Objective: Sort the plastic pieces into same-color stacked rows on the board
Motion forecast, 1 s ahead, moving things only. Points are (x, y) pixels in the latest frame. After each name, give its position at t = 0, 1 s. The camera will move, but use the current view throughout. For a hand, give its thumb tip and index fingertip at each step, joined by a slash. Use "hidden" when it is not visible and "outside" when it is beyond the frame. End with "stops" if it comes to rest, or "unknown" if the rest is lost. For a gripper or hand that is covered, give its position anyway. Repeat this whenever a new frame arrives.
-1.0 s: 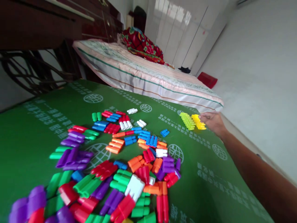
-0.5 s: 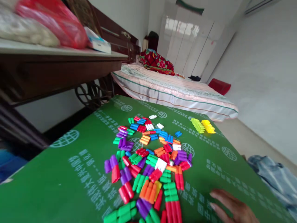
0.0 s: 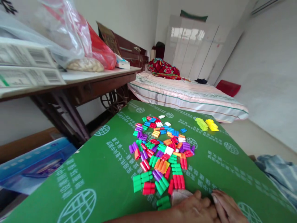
left hand: outside/(213, 221) (172, 191)/(172, 176)

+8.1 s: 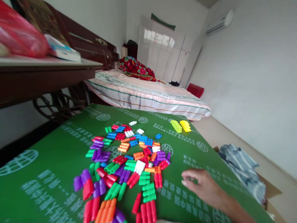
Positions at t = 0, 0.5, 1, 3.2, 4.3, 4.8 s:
right hand: (183, 181)/(182, 184) outside outside outside outside outside

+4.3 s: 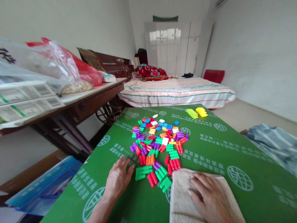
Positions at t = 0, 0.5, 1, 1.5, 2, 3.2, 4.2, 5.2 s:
left hand: (131, 165)/(130, 160) (126, 143)/(122, 141) (125, 134)/(121, 136) stops
right hand: (193, 189)/(191, 181) (192, 188)/(191, 181) (191, 185)/(190, 180) (191, 186)/(190, 180) (191, 187)/(190, 180) (190, 187)/(191, 181) (164, 147)/(161, 142) (165, 148)/(161, 146)

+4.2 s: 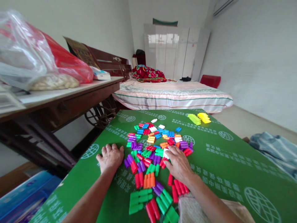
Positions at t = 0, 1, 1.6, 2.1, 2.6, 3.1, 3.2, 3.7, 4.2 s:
white plastic block: (166, 153) (166, 155) (166, 155) (166, 155) (166, 157) (170, 154) (175, 150) (194, 143) (198, 145)
right hand: (167, 160)/(164, 153) (168, 162)/(164, 159) (168, 162)/(164, 159) (168, 162)/(164, 159) (170, 162)/(165, 160) (172, 159)/(169, 156) (177, 154)/(174, 150) (193, 144)/(194, 141) (198, 148)/(202, 145)

